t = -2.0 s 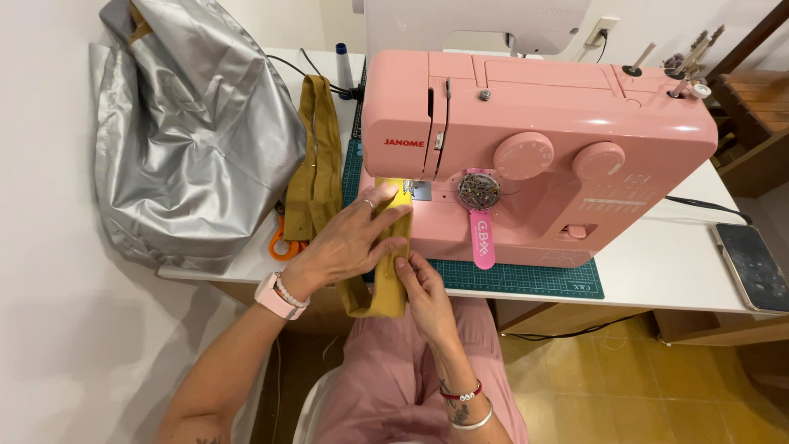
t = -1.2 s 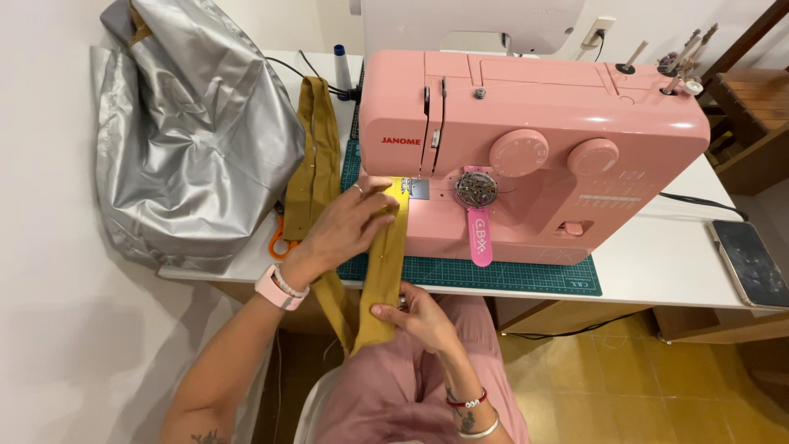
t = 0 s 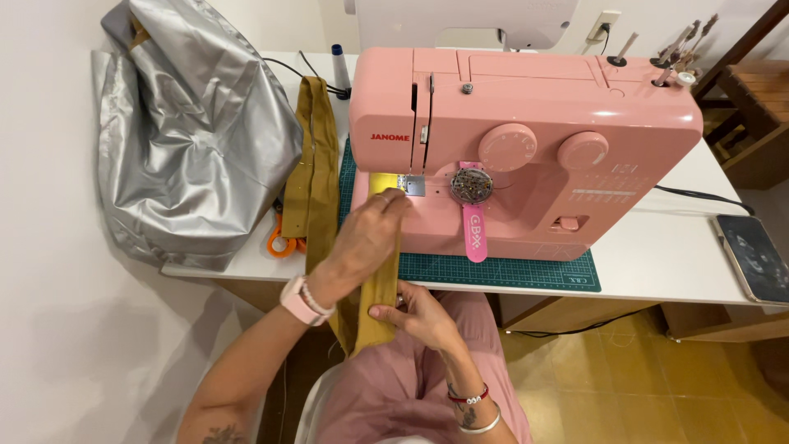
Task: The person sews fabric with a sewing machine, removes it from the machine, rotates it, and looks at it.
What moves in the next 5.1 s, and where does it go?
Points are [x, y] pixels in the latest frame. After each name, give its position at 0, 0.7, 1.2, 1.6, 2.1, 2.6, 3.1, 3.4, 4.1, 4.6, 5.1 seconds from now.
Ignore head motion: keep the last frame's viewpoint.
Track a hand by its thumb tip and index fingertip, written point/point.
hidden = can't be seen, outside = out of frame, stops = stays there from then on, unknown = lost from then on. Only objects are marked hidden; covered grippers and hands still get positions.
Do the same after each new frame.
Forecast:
mustard yellow fabric strip: [380, 281] [379, 273] [380, 269] [381, 268] [382, 266] [382, 265] [377, 265] [379, 268] [382, 273] [383, 268] [381, 259]
left hand: [400, 209]/[409, 209] [398, 218]/[403, 199] [393, 212]/[397, 205] [398, 213]/[395, 211] [393, 218]/[395, 215] [392, 212]/[402, 216] [398, 212]/[407, 217] [406, 221]/[410, 209] [406, 242]/[407, 208] [403, 238]/[405, 204] [396, 226]/[402, 205]
right hand: [370, 310]/[372, 302] [369, 300]/[373, 294] [368, 292]/[372, 286] [366, 288]/[370, 282] [371, 286]/[375, 279] [371, 288]/[375, 281] [366, 286]/[370, 281] [363, 286]/[366, 280] [371, 278]/[372, 272] [373, 272]/[374, 265] [367, 264]/[366, 260]

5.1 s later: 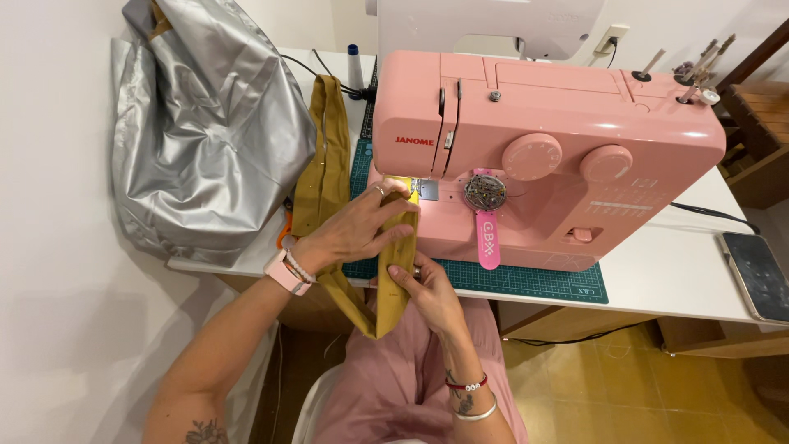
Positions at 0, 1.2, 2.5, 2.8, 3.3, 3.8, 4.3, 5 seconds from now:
mustard yellow fabric strip: [394, 261] [396, 232] [387, 309] [390, 312] [397, 285] stops
left hand: [412, 229]/[418, 209] [475, 189]/[485, 178] [451, 204]/[454, 201] [472, 207]/[479, 202] [406, 240]/[404, 237] [404, 236]/[398, 233] [400, 226]/[397, 217] [418, 219]/[418, 220]
right hand: [380, 266]/[379, 262] [405, 272]/[392, 258] [387, 302]/[387, 280] [397, 304]/[400, 276] [387, 303]/[408, 244] [388, 305]/[409, 246] [382, 309]/[401, 252] [385, 308]/[403, 250]

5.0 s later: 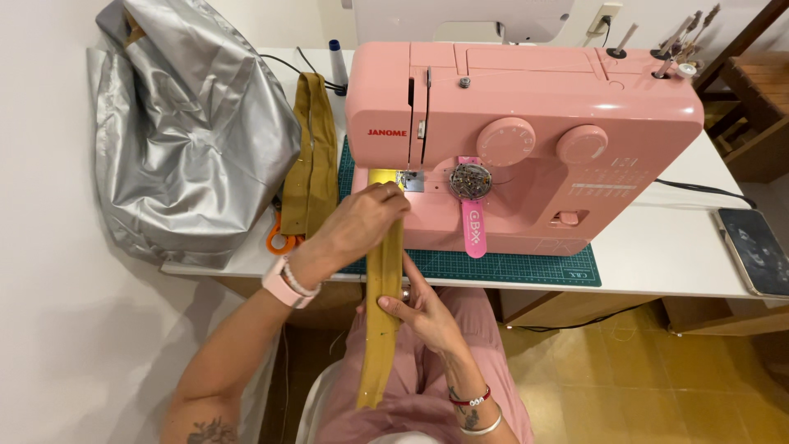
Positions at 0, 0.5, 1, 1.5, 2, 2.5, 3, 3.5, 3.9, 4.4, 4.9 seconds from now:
left hand: [402, 211]/[403, 213] [392, 212]/[399, 215] [394, 210]/[400, 214] [414, 221]/[407, 215] [399, 215]/[407, 205] [406, 233]/[406, 201] [408, 237]/[404, 201] [405, 228]/[405, 192] [408, 238]/[402, 198] [404, 237]/[405, 200] [399, 233]/[406, 199]
right hand: [371, 302]/[387, 244] [381, 283]/[399, 231] [387, 280]/[403, 233] [376, 285]/[389, 239] [364, 288]/[374, 242] [377, 276]/[379, 241] [389, 269]/[382, 250] [389, 266]/[388, 241] stops

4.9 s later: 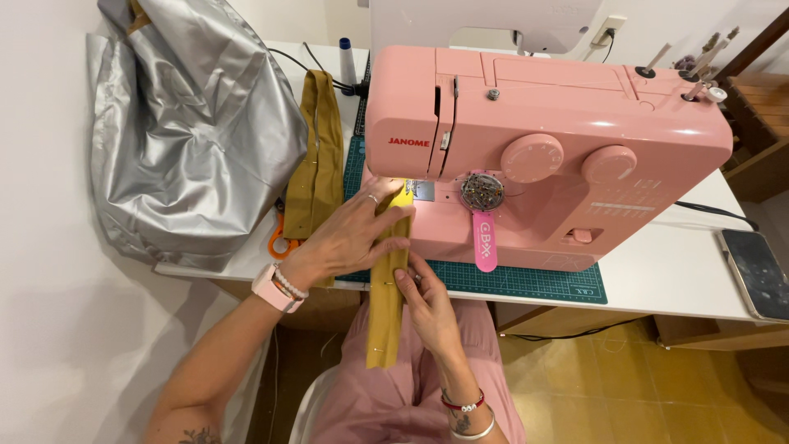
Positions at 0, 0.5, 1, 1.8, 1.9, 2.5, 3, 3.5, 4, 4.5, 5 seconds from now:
mustard yellow fabric strip: [387, 271] [389, 264] [391, 258] [391, 222] [394, 221] [396, 258] [394, 259] [393, 260] [391, 263] [394, 262] [397, 250]
left hand: [412, 244]/[420, 209] [399, 221]/[416, 207] [400, 213]/[399, 205] [477, 195]/[484, 184] [472, 197]/[484, 185] [395, 221]/[410, 223] [409, 224]/[410, 229] [427, 225]/[412, 225] [415, 237]/[423, 213] [421, 251]/[421, 213] [419, 246]/[416, 208]
right hand: [401, 271]/[396, 247] [394, 275]/[399, 246] [397, 274]/[399, 245] [405, 276]/[403, 254] [403, 273]/[401, 249] [408, 279]/[412, 249] [409, 278]/[411, 247] [402, 279]/[412, 246] [397, 278]/[400, 250] [400, 277]/[404, 252] [404, 274]/[408, 247]

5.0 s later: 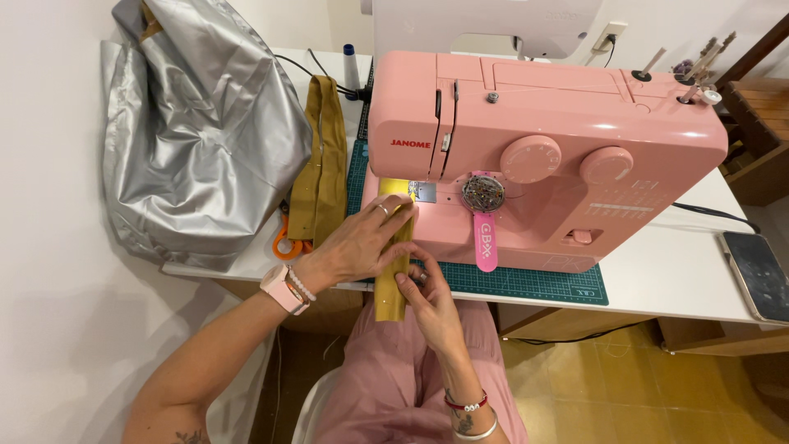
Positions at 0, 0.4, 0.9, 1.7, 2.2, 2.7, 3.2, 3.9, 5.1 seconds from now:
mustard yellow fabric strip: [397, 252] [396, 245] [396, 241] [396, 234] [397, 232] [395, 189] [391, 211] [398, 245] [397, 250]
left hand: [418, 247]/[416, 210] [414, 245]/[416, 211] [412, 241]/[416, 208] [408, 242]/[415, 207] [404, 207]/[399, 200] [411, 222]/[405, 205] [452, 209]/[458, 205] [408, 213]/[416, 215] [423, 223]/[413, 228]
right hand: [404, 276]/[408, 249] [405, 274]/[409, 249] [405, 272]/[406, 248] [406, 264]/[404, 245] [409, 262]/[404, 246] [410, 258]/[403, 247] [420, 267]/[424, 242] [419, 263]/[413, 244] [418, 266]/[421, 245]

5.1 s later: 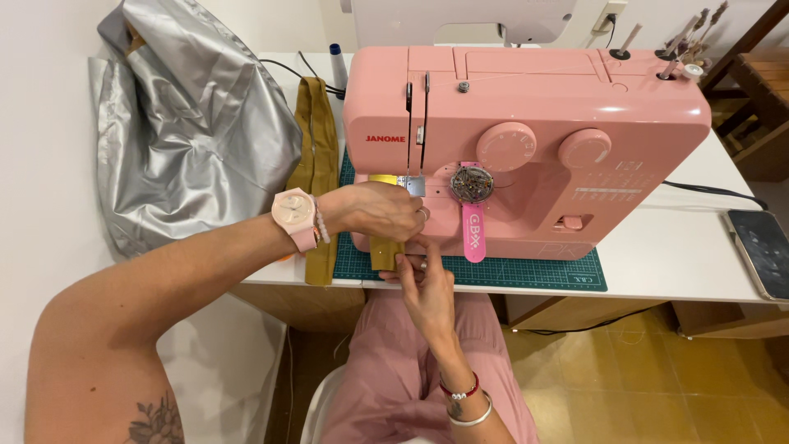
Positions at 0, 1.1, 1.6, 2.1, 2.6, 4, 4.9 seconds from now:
mustard yellow fabric strip: [383, 244] [387, 229] [388, 222] [386, 212] [387, 200] [385, 196] [384, 187]
left hand: [409, 215]/[399, 221] [398, 244]/[402, 207] [402, 237]/[401, 198] [398, 239]/[401, 205] [387, 214]/[403, 196] [458, 190]/[464, 179] [395, 220]/[403, 199]
right hand: [404, 259]/[407, 238] [399, 256]/[390, 246] [400, 247]/[389, 245] [400, 239]/[386, 247] [392, 227]/[390, 219] [404, 247]/[403, 228] [393, 235]/[400, 227]

